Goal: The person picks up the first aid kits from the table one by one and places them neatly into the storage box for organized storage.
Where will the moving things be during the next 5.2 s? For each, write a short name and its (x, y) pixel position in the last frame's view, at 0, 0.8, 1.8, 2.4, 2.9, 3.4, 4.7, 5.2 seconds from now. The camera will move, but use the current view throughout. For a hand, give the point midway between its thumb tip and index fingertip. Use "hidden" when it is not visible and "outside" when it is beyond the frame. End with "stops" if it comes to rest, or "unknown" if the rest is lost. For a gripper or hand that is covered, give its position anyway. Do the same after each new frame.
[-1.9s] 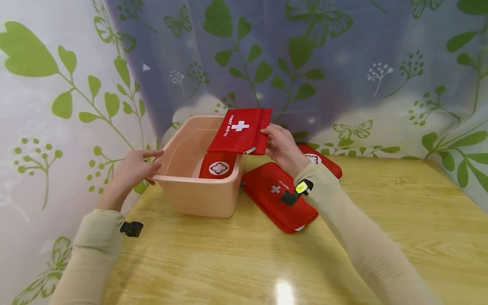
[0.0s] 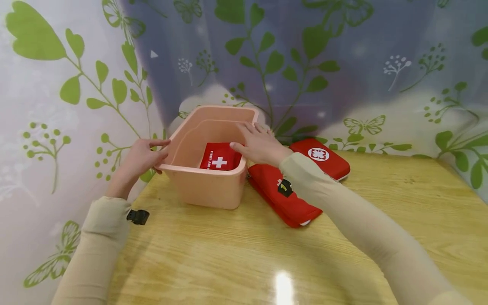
red hard first aid case with round logo: (320, 158) (320, 158) (323, 157) (325, 160) (326, 161) (329, 160) (343, 161) (338, 155)
right hand: (235, 134) (293, 144) (321, 154) (320, 161) (321, 161) (327, 160) (345, 160) (339, 153)

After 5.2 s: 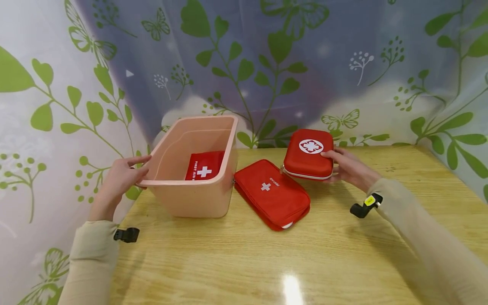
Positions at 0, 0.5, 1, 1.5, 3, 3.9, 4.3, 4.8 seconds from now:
red hard first aid case with round logo: (310, 152) (306, 145) (300, 139) (299, 131) (286, 110) (271, 103) (263, 104) (251, 106)
right hand: (318, 151) (314, 144) (310, 138) (309, 131) (299, 110) (285, 103) (279, 105) (267, 106)

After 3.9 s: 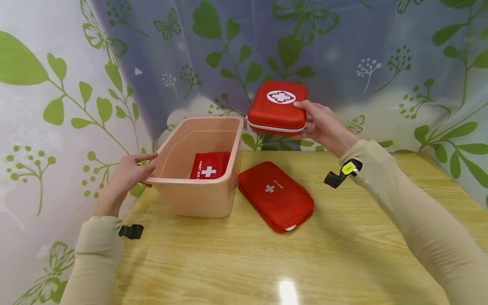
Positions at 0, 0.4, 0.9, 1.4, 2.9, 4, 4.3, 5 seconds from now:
red hard first aid case with round logo: (279, 105) (271, 107) (259, 107) (249, 110) (220, 116) (200, 133) (198, 144) (196, 158)
right hand: (293, 106) (287, 108) (275, 109) (265, 110) (235, 117) (211, 128) (207, 135) (239, 141)

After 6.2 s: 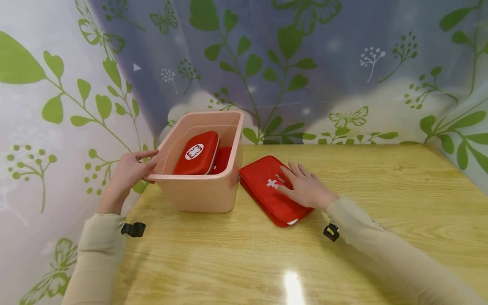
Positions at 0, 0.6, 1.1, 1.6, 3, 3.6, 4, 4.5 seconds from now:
large soft red first aid bag with white cross: (277, 190) (276, 189) (280, 191) (289, 194) (303, 167) (301, 157) (299, 151) (299, 144)
right hand: (277, 175) (282, 181) (286, 185) (304, 188) (316, 163) (315, 151) (313, 144) (314, 138)

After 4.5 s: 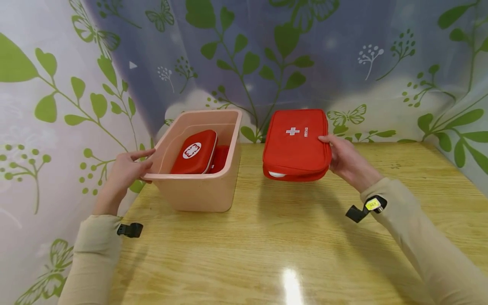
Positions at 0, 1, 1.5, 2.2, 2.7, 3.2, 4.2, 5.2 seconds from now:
large soft red first aid bag with white cross: (297, 142) (295, 131) (295, 123) (282, 118) (268, 118) (254, 121) (230, 121) (212, 122)
right hand: (312, 137) (312, 123) (311, 117) (299, 113) (287, 113) (273, 116) (249, 117) (231, 118)

